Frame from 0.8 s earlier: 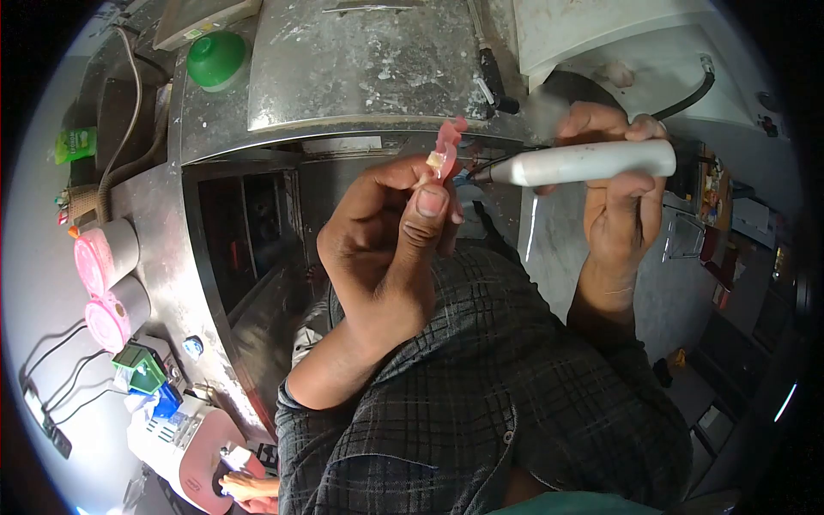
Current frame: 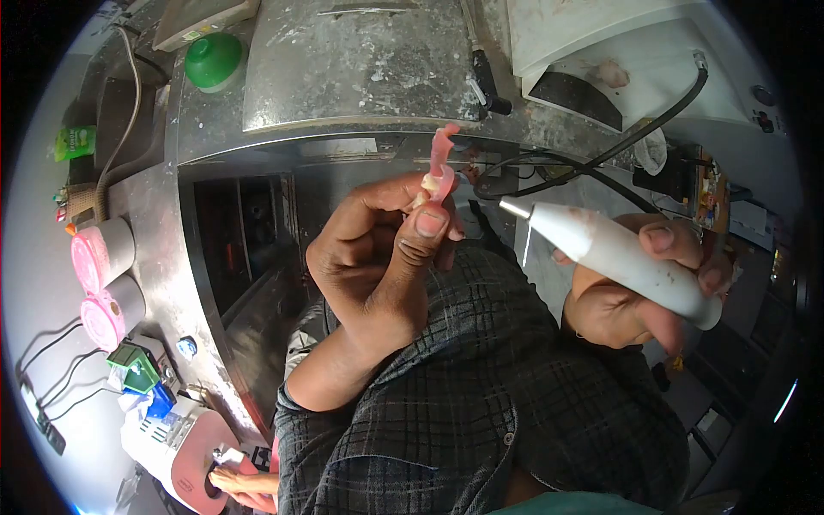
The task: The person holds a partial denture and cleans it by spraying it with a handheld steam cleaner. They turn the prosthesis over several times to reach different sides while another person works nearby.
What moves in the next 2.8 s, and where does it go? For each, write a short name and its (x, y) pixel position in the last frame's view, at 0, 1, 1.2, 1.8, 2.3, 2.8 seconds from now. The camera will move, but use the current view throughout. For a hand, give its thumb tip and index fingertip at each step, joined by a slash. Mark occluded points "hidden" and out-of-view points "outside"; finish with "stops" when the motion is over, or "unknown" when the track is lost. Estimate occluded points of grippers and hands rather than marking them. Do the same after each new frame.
pink partial denture: (439, 165) (431, 151) (425, 163) (393, 156) (393, 134) (390, 136)
white steam cleaner handpiece: (612, 255) (577, 227) (606, 197) (583, 232) (576, 200) (556, 220)
left hand: (434, 210)/(439, 177) (377, 196)/(428, 185) (411, 201)/(424, 182) (408, 189)/(400, 174) (405, 178)/(393, 164) (401, 177)/(391, 166)
right hand: (668, 307)/(664, 228) (663, 299)/(667, 197) (683, 275)/(679, 173) (640, 315)/(658, 202) (596, 259)/(620, 164) (570, 312)/(589, 183)

